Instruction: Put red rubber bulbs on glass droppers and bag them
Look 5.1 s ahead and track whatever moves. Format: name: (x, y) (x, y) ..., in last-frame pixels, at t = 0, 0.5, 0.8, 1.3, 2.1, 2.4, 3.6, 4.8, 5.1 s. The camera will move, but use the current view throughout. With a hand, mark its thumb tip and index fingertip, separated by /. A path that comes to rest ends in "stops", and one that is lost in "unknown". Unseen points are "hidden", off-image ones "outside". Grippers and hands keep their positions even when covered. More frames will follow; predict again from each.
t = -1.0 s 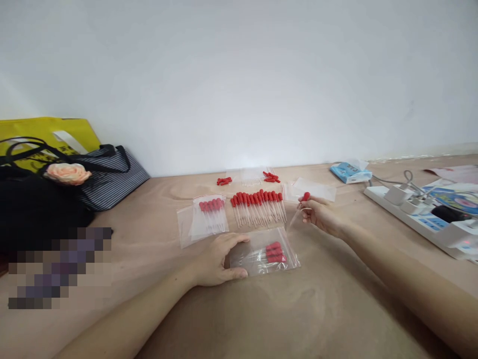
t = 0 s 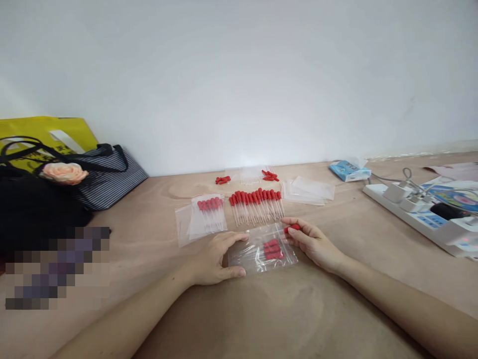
glass dropper with red bulb: (281, 233) (270, 240) (265, 243) (261, 244) (260, 243) (260, 243) hidden hidden hidden
glass dropper with red bulb: hidden hidden hidden (281, 204) (280, 204) (288, 194) (275, 232) (258, 241) hidden
right hand: (289, 231)/(286, 224) (276, 239)/(272, 241) (275, 233)/(279, 239) (277, 249)/(276, 244) (279, 204)/(283, 206) (287, 194)/(289, 200) (284, 225)/(285, 226) (279, 231)/(286, 236) (276, 239)/(283, 239)

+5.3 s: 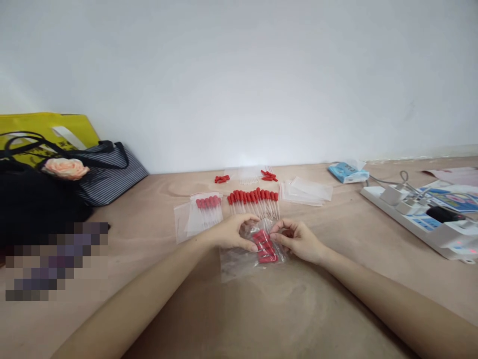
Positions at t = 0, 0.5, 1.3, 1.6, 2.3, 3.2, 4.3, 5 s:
clear zip bag with droppers: (251, 252) (218, 229) (194, 214) stops
clear zip bag: (181, 222) (181, 222) (186, 221) (181, 215) (252, 255) (250, 256) (256, 253) (256, 253)
glass dropper with red bulb: hidden hidden hidden hidden (277, 205) (277, 205) (281, 202) (288, 206)
left hand: (258, 254)/(261, 224) (225, 221)/(224, 213) (184, 211)/(177, 210) (170, 194)/(167, 194) (262, 294)/(266, 261) (250, 286)/(258, 246) (248, 279)/(257, 248) (240, 278)/(249, 252)
right hand: (269, 236)/(274, 237) (275, 228)/(278, 230) (273, 235)/(274, 235) (273, 235)/(273, 236) (273, 236)/(274, 238) (280, 274)/(267, 261) (280, 203)/(279, 201) (288, 204)/(287, 187)

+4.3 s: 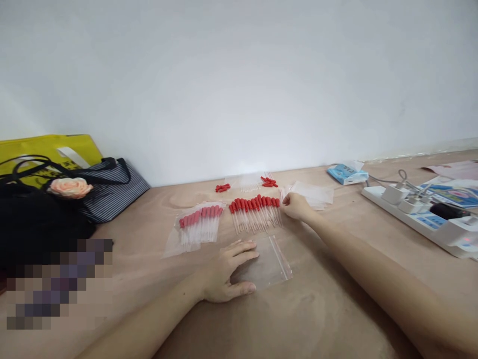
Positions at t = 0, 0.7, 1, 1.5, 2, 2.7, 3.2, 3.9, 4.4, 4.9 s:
glass dropper with red bulb: (284, 207) (291, 212) (291, 230) (276, 248) (271, 261) (261, 269) (262, 269) (267, 261) stops
glass dropper with red bulb: hidden hidden hidden hidden hidden hidden (277, 211) (277, 209) (303, 217) (299, 229)
left hand: (256, 290)/(262, 257) (248, 290)/(255, 262) (245, 292)/(256, 259) (247, 287)/(249, 250) (248, 287)/(252, 251) (247, 284)/(255, 253) (245, 275)/(242, 275) (240, 280)/(247, 267) (240, 278)/(238, 274) (242, 280)/(248, 260)
right hand: (283, 209)/(282, 207) (291, 210)/(289, 193) (291, 226)/(292, 211) (287, 247)/(283, 243) (284, 259)/(287, 256) (276, 268)/(271, 264) (282, 279)/(275, 263) (273, 208)/(274, 207) (302, 212)/(302, 192) (299, 223)/(305, 214)

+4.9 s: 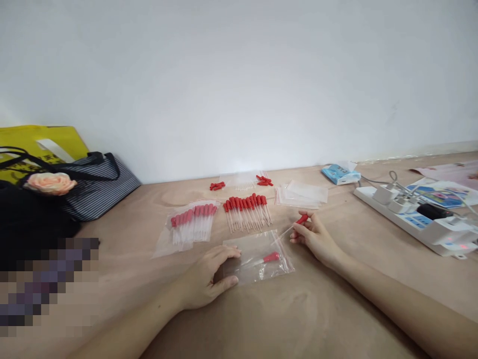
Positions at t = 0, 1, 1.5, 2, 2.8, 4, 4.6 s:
glass dropper with red bulb: (292, 228) (257, 256) (256, 256) (256, 256) (256, 256) hidden hidden
glass dropper with red bulb: hidden (267, 209) (267, 209) (274, 215) (288, 228) (257, 255) (257, 255)
right hand: (292, 223)/(299, 214) (273, 252)/(272, 260) (271, 207)/(273, 203) unknown

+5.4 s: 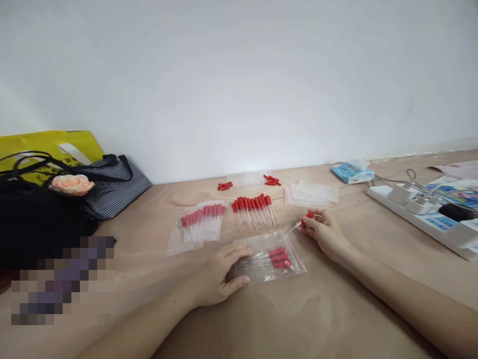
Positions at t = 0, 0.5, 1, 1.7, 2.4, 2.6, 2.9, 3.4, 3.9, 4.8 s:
clear zip bag: (270, 256) (268, 254) (268, 255) (269, 255) (269, 255) (269, 255) (269, 255) (266, 253) (266, 256) (256, 277)
glass dropper with red bulb: (300, 222) (277, 240) (266, 250) (265, 250) (265, 250) (265, 250) (265, 250) hidden hidden hidden
glass dropper with red bulb: hidden hidden (273, 209) (271, 208) (308, 220) (307, 224) (293, 230) (275, 238) (264, 246) hidden
left hand: (246, 279)/(255, 256) (246, 279)/(254, 252) (246, 278)/(255, 252) (247, 280)/(255, 259) (247, 279)/(256, 258) (246, 279)/(255, 257) (246, 279)/(255, 257) (246, 278)/(255, 256) (248, 277)/(256, 253) (260, 277)/(257, 237)
right hand: (302, 217)/(309, 213) (286, 235)/(284, 235) (279, 239)/(287, 250) (264, 200)/(267, 199) (315, 205)/(317, 206) (318, 209)/(320, 212) (303, 219)/(308, 218) (280, 234)/(286, 234) (276, 240)/(273, 243) (275, 247)/(275, 250)

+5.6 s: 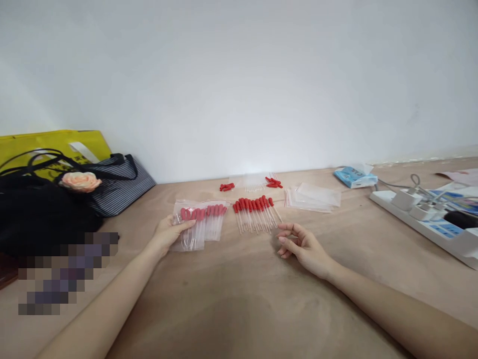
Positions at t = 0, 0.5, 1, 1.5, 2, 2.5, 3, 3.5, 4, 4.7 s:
clear zip bag: (317, 197) (317, 197) (306, 195) (267, 214) (244, 259) (259, 264) (260, 263) (260, 263) (262, 261) (269, 263)
glass dropper with red bulb: hidden hidden (275, 209) (275, 209) (275, 209) (279, 206) (294, 224) (293, 226) (276, 248) (282, 254)
left hand: (199, 222)/(190, 215) (229, 242)/(228, 230) (242, 258)/(246, 250) (243, 241)/(243, 225) (231, 250)/(232, 231) (255, 295)/(262, 257) (251, 280)/(258, 257) (251, 283)/(258, 257) (251, 281)/(258, 252) (265, 281)/(271, 255)
right hand: (280, 239)/(279, 229) (291, 221)/(286, 222) (315, 197)/(314, 198) (275, 221)/(277, 223) (289, 214)/(288, 216) (276, 207)/(272, 201) (291, 216)/(302, 202) (295, 215)/(297, 204) (284, 247)/(281, 241) (290, 258)/(295, 249)

